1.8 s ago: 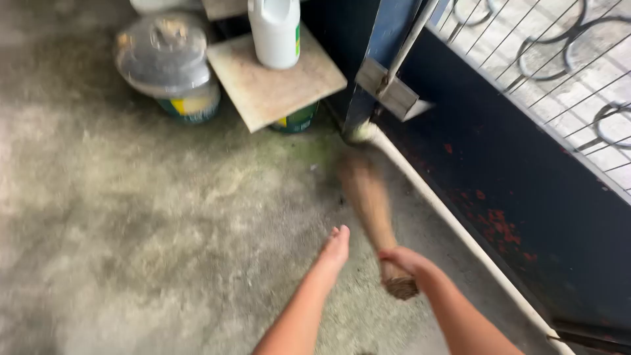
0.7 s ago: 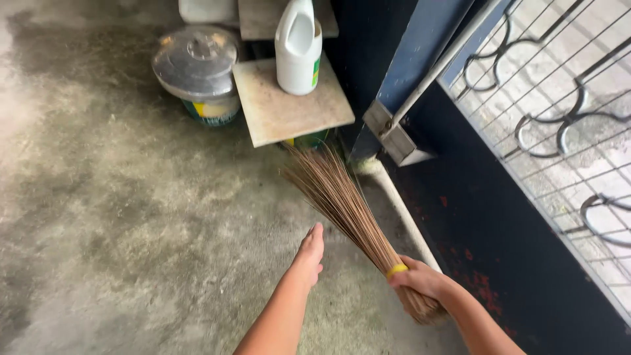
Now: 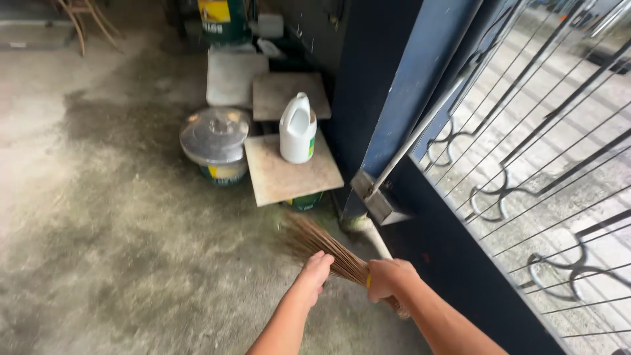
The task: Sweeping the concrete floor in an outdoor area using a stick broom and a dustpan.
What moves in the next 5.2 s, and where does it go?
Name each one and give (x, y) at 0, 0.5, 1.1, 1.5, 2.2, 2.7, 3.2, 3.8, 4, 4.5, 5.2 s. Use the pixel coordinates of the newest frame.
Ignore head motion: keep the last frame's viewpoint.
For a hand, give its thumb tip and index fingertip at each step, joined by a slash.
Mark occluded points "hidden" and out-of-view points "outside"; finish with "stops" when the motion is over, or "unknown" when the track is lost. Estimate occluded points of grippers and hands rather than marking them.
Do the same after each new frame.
brown stick broom: (345, 262) (349, 254) (352, 187) (380, 171) (389, 167) (404, 161) (407, 156) (405, 167) (395, 179) (333, 244) (213, 310)
long-handled metal dustpan: (379, 197) (379, 197) (379, 197) (379, 197) (397, 201) (408, 203) (419, 200) (422, 201) (416, 208) (367, 248) (287, 354)
left hand: (331, 257)/(327, 251) (376, 244)/(369, 209) (383, 155)/(367, 145) (407, 140)/(394, 135) (413, 140)/(400, 137) (434, 130)/(419, 128) (438, 124)/(424, 123) (438, 132)/(421, 128) (424, 138)/(410, 137) (360, 184)/(348, 176) (249, 279)/(225, 265)
right hand: (377, 300)/(374, 278) (367, 223)/(367, 210) (431, 102)/(433, 118) (437, 116)/(440, 127) (436, 110)/(438, 118) (438, 112)/(444, 116) (458, 105)/(462, 116) (443, 100)/(444, 106) (422, 112)/(426, 112) (363, 170)/(365, 169) (284, 287)/(291, 281)

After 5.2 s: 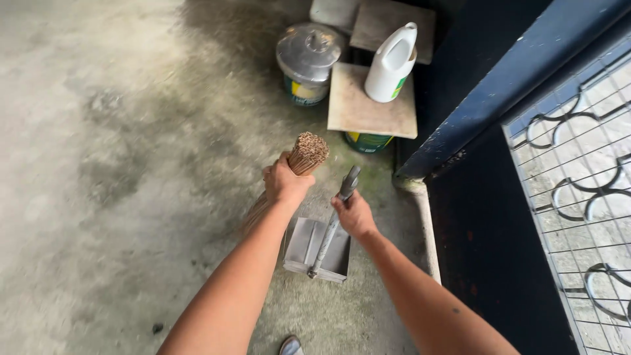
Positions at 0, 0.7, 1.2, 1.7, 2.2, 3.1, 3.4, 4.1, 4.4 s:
brown stick broom: (276, 187) (289, 224) (328, 234) (345, 252) (353, 253) (355, 292) (359, 301) (337, 291) (272, 317)
long-handled metal dustpan: (317, 249) (294, 293) (284, 289) (289, 295) (289, 295) (296, 306) (297, 309) (285, 352) outside
left hand: (310, 176)/(295, 157) (310, 228)/(286, 207) (353, 242)/(337, 217) (364, 260)/(358, 243) (345, 285)/(336, 243) (323, 308)/(306, 301) (308, 312)/(286, 311) (265, 311)/(258, 310) (210, 348)/outside
right hand: (333, 198)/(339, 197) (299, 289)/(305, 282) (321, 328)/(318, 303) (364, 243)/(336, 256) (351, 257)/(342, 265) (356, 328)/(362, 324) (366, 352)/(375, 335) (354, 344)/(363, 327) outside/(312, 335)

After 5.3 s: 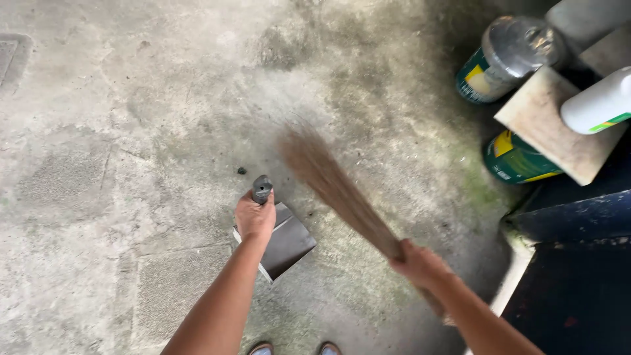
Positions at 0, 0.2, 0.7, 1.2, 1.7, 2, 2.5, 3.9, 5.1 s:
brown stick broom: (360, 215) (316, 219) (391, 222) (412, 237) (323, 185) (373, 196) (344, 179) (468, 201) (441, 210)
long-handled metal dustpan: (279, 242) (288, 244) (299, 233) (308, 229) (307, 212) (305, 183) (316, 178) (363, 183) (358, 185)
left hand: (273, 190)/(268, 194) (275, 191)/(270, 197) (280, 191)/(275, 196) (286, 185)/(281, 191) (290, 160)/(284, 168) (290, 145)/(285, 154) (311, 137)/(306, 144) (355, 150)/(346, 153) (343, 160)/(337, 161)
right hand: (392, 262)/(401, 254) (352, 265)/(361, 256) (416, 266)/(426, 267) (437, 274)/(446, 275) (355, 227)/(363, 208) (399, 230)/(397, 226) (373, 221)/(377, 215) (477, 229)/(481, 210) (469, 250)/(474, 228)

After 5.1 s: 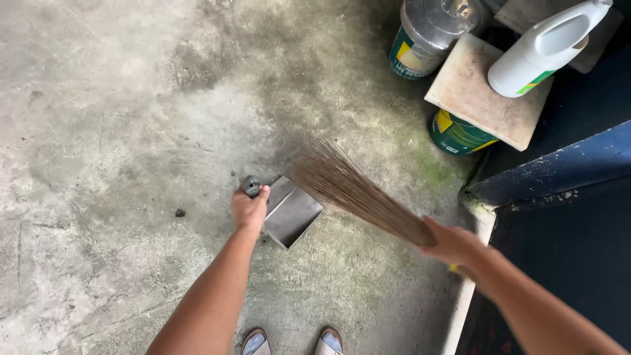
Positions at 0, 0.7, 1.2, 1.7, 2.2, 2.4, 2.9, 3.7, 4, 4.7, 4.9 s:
brown stick broom: (385, 212) (373, 235) (361, 249) (418, 188) (369, 231) (395, 200) (377, 216) (363, 202) (390, 149) (377, 151) (336, 173)
long-handled metal dustpan: (288, 212) (269, 224) (275, 222) (269, 206) (258, 200) (259, 193) (259, 189) (246, 166) (244, 160) (237, 160) (237, 164)
left hand: (267, 186)/(262, 189) (274, 180)/(266, 172) (274, 193)/(268, 187) (252, 172)/(246, 173) (241, 169)/(235, 170) (242, 162)/(236, 164) (242, 159)/(237, 158) (228, 135)/(223, 136) (226, 133)/(221, 135) (217, 134)/(212, 136) (217, 139)/(211, 138)
right hand: (417, 250)/(421, 222) (424, 276)/(410, 241) (413, 285)/(397, 253) (440, 223)/(440, 187) (415, 261)/(393, 229) (442, 232)/(424, 197) (424, 249)/(406, 214) (417, 237)/(399, 202) (422, 179)/(412, 147) (415, 179)/(400, 147) (363, 200)/(353, 174)

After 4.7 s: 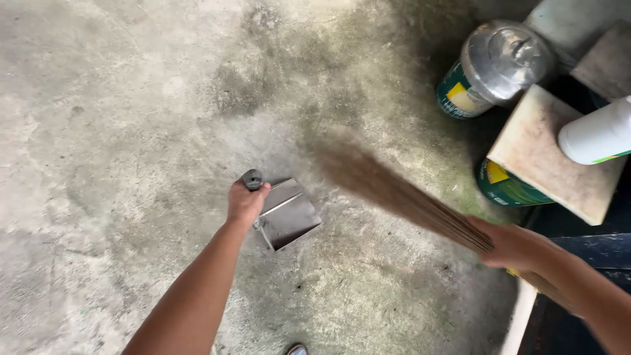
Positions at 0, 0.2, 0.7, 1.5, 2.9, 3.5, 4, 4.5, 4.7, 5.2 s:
brown stick broom: (439, 219) (389, 234) (483, 262) (493, 313) outside (466, 354) (458, 303) (496, 286) (519, 270) (484, 284)
long-handled metal dustpan: (287, 214) (286, 217) (288, 232) (313, 269) (358, 274) (349, 258) (347, 226) (359, 217) (373, 208) (381, 206)
left hand: (269, 185)/(263, 186) (269, 190)/(261, 187) (269, 202)/(262, 202) (296, 239)/(291, 238) (348, 237)/(340, 234) (342, 221)/(335, 219) (339, 200)/(332, 194) (359, 183)/(351, 174) (370, 177)/(362, 172) (381, 174)/(373, 168)
right hand: (485, 261)/(466, 218) (420, 271)/(407, 236) (511, 310)/(509, 262) outside/(513, 318) outside outside (462, 340)/(466, 313) (515, 347)/(525, 306) (524, 309)/(540, 281) (536, 344)/(517, 302)

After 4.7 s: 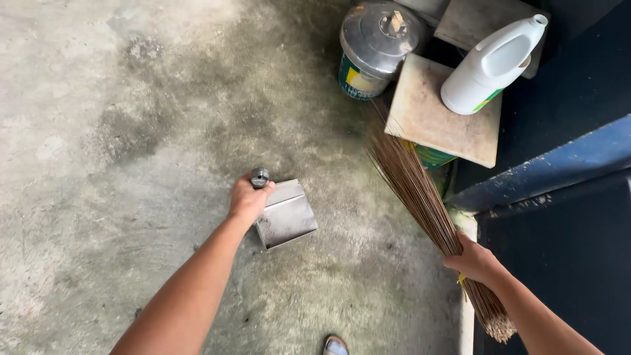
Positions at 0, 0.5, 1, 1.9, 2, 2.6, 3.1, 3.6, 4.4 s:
brown stick broom: (437, 227) (408, 252) (385, 259) (311, 249) (304, 249) (278, 278) (368, 269) outside outside
long-handled metal dustpan: (284, 214) (296, 207) (289, 209) (193, 214) (185, 218) (179, 228) (143, 276) (146, 320) (134, 313)
left hand: (272, 184)/(264, 181) (285, 177)/(278, 173) (268, 190)/(262, 187) (174, 190)/(168, 187) (168, 191)/(163, 189) (160, 208)/(155, 208) (109, 248)/(103, 251) (128, 274)/(121, 272) (123, 284)/(116, 278)
right hand: (448, 263)/(457, 230) (458, 294)/(440, 258) (408, 288)/(402, 263) (334, 284)/(333, 252) (343, 290)/(336, 253) (294, 318)/(299, 283) (371, 299)/(379, 275) outside outside

